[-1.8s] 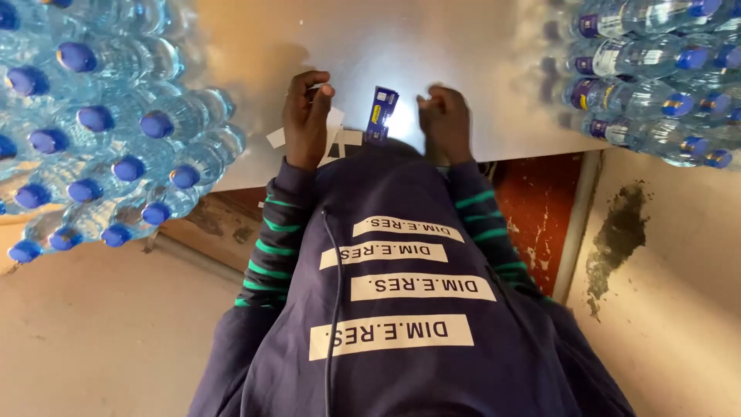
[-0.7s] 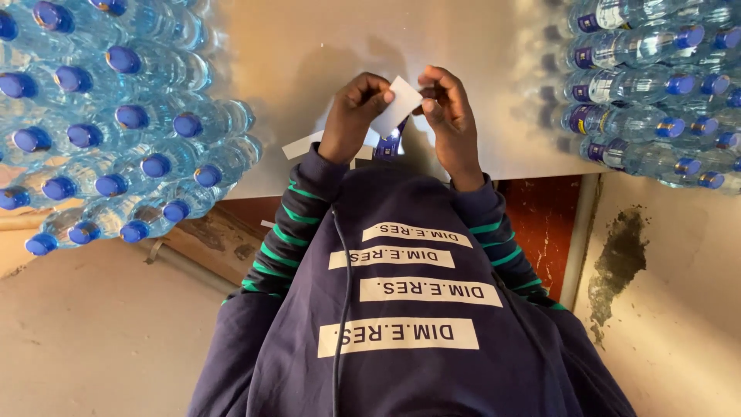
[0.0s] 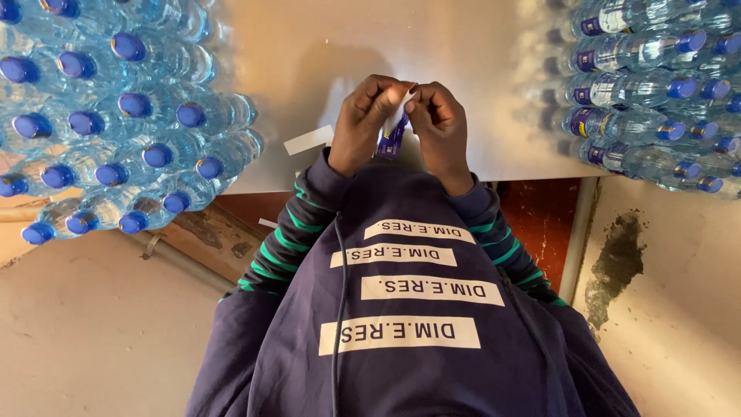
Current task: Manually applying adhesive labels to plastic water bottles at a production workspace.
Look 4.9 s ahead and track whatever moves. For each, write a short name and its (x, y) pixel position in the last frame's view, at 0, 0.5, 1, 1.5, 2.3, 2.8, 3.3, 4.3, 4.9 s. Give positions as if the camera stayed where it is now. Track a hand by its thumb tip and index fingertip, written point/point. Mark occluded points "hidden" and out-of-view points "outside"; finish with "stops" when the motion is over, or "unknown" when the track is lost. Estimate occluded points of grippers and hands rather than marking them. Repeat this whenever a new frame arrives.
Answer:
clear water bottle with blue cap: hidden hidden hidden hidden hidden hidden (349, 30) (341, 17) (336, 27)
purple and yellow adhesive label: (401, 110) (424, 87) (405, 112) (377, 94) (435, 37) (417, 72) (374, 106) (358, 116) (358, 118)
left hand: (397, 92)/(406, 90) (355, 84)/(342, 91) (400, 97)/(394, 106) (359, 77)/(355, 80) (382, 36)/outside (392, 27)/outside (355, 60)/(331, 64) (340, 94)/(338, 103) (339, 98)/(339, 102)
right hand: (409, 99)/(411, 111) (447, 91)/(447, 99) (417, 106)/(418, 109) (416, 100)/(414, 100) (447, 51)/(458, 49) (436, 56)/(443, 57) (397, 83)/(398, 94) (372, 80)/(374, 92) (368, 83)/(370, 83)

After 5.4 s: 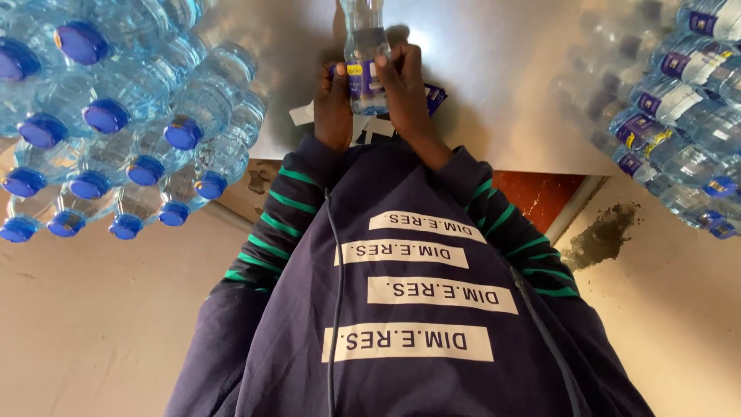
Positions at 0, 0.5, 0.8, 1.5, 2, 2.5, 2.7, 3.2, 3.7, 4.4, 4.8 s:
clear water bottle with blue cap: (367, 46) (368, 46) (369, 47) (416, 51) (547, 157) (637, 193) (644, 182) stops
purple and yellow adhesive label: (362, 79) (365, 75) (369, 73) (418, 68) hidden hidden hidden hidden hidden hidden hidden
purple and yellow adhesive label: hidden hidden hidden hidden hidden (421, 118) (421, 118) (424, 119) (448, 158) (450, 189) (446, 180)
left hand: (338, 65)/(349, 70) (340, 64)/(348, 68) (342, 61)/(351, 58) (383, 46)/(409, 66) (474, 151)/(491, 124) (410, 105)/(413, 91) (407, 101)/(411, 90) (386, 93)/(387, 77) (422, 84)/(430, 81) (457, 154)/(458, 151) (468, 170)/(448, 125)
right hand: (381, 60)/(391, 65) (384, 60)/(390, 64) (394, 70)/(384, 57) (447, 59)/(400, 58) (498, 130)/(501, 111) (626, 160)/(624, 176) (626, 153)/(623, 170) (433, 85)/(444, 92) (472, 115)/(455, 117) (468, 141)/(466, 132) (455, 127)/(445, 127)

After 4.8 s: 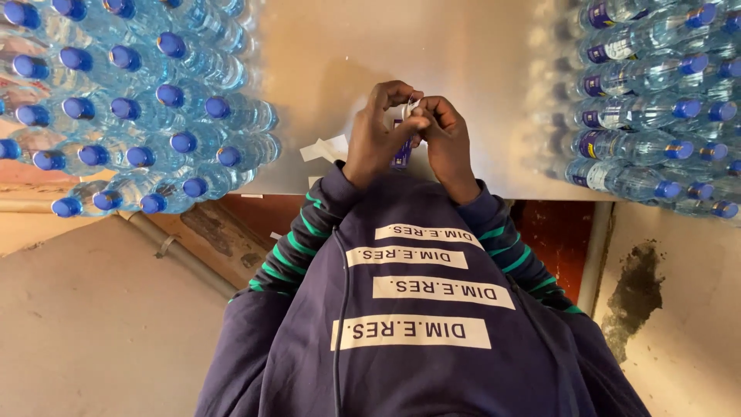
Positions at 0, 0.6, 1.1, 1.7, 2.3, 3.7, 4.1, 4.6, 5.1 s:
clear water bottle with blue cap: (252, 152) (252, 152) (252, 152) (252, 152) (267, 147) (346, 82) (345, 81) (343, 86) (330, 88)
purple and yellow adhesive label: (409, 116) (418, 120) (380, 124) (344, 107) (379, 119) (349, 96) (348, 95) (345, 101) (330, 105)
left hand: (429, 119)/(407, 92) (393, 133)/(374, 101) (367, 113)/(372, 108) (363, 144)/(315, 119) (283, 140)/(269, 157) (349, 122)/(348, 132) (349, 122)/(349, 133) (344, 129)/(348, 134) (328, 137)/(335, 136)
right hand: (419, 109)/(413, 114) (428, 117)/(427, 111) (420, 110)/(417, 112) (369, 120)/(376, 109) (404, 113)/(407, 98) (374, 102)/(378, 111) (374, 101)/(378, 111) (369, 93)/(369, 104) (354, 137)/(352, 109)

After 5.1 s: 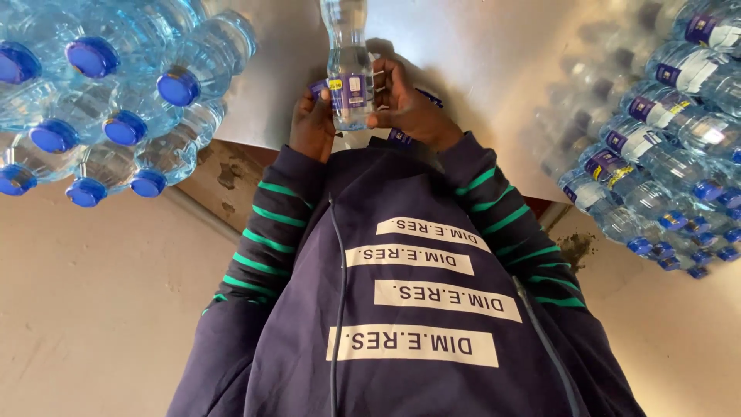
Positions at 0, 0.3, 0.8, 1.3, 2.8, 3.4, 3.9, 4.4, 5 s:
clear water bottle with blue cap: (348, 60) (360, 56) (408, 107) (537, 208) (645, 139) (639, 141) stops
purple and yellow adhesive label: (345, 90) (356, 92) (408, 140) (480, 236) (604, 118) stops
purple and yellow adhesive label: hidden hidden hidden hidden (418, 127) (411, 114) (423, 166) (431, 182) (475, 147)
left hand: (325, 90)/(333, 82) (347, 83)/(333, 83) (362, 92)/(385, 46) (463, 247)/(511, 153) (369, 117)/(368, 86) (375, 105)/(368, 77) (436, 121)/(449, 112) (433, 134)/(429, 124) (376, 87)/(359, 93)
right hand: (364, 118)/(366, 65) (360, 59)/(361, 44) (452, 82)/(392, 64) (497, 201)/(468, 143) (628, 120)/(639, 140) (417, 83)/(431, 81) (442, 150)/(434, 154) (455, 144)/(452, 147) (495, 118)/(499, 121)

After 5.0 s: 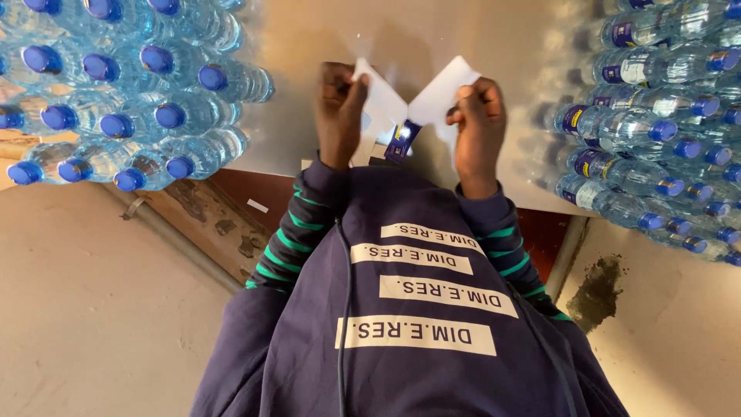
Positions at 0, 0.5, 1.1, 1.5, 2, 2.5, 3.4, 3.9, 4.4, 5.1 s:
clear water bottle with blue cap: (241, 81) (241, 81) (241, 81) (241, 81) (264, 64) (365, 57) (372, 64) (371, 66) (371, 65) (368, 60)
purple and yellow adhesive label: (443, 93) (414, 117) (302, 50) (379, 73) (396, 113) (380, 103) (372, 87) (370, 89) (369, 88) (367, 77)
white backing paper strip: (381, 93) (343, 116) hidden hidden hidden hidden hidden hidden hidden hidden
left hand: (362, 77)/(350, 85) (415, 102)/(413, 106) (309, 95)/(310, 95) (326, 112)/(302, 99) (286, 63)/(235, 55) (366, 71)/(345, 53) (352, 97)/(345, 100) (353, 97)/(348, 102) (350, 96)/(348, 99) (342, 90)/(347, 96)
right hand: (463, 91)/(468, 95) (432, 118)/(423, 107) (371, 151)/(370, 135) (404, 96)/(415, 88) (421, 106)/(422, 98) (400, 97)/(399, 98) (390, 93)/(387, 97) (391, 96)/(388, 101) (383, 93)/(383, 95) (390, 62)/(367, 67)

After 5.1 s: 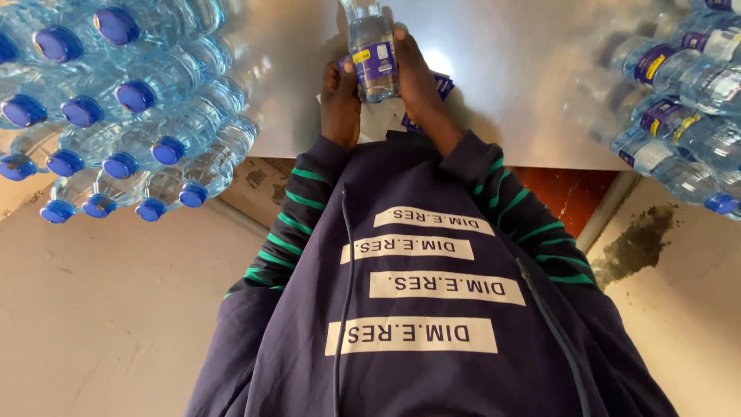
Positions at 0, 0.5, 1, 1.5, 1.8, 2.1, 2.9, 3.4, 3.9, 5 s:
clear water bottle with blue cap: (372, 42) (382, 44) (414, 53) (546, 106) (583, 148) (677, 150) (687, 158) stops
purple and yellow adhesive label: (373, 61) (385, 59) (420, 60) (478, 140) (515, 140) (550, 141) (633, 142) stops
purple and yellow adhesive label: hidden hidden hidden hidden hidden (433, 115) (424, 117) (436, 140) (457, 167) (439, 170)
left hand: (347, 62)/(354, 64) (342, 43)/(367, 30) (407, 42)/(421, 25) (467, 111)/(475, 50) (471, 94)/(488, 69) (398, 67)/(410, 62) (393, 74)/(398, 69) (416, 74)/(422, 68) (446, 87)/(443, 90) (437, 88)/(426, 89)
right hand: (401, 34)/(375, 25) (416, 38)/(377, 42) (440, 46)/(397, 58) (472, 110)/(489, 68) (537, 124)/(579, 120) (635, 117)/(671, 129) (422, 80)/(442, 73) (471, 87)/(453, 87) (475, 106)/(474, 111) (459, 98)/(456, 100)

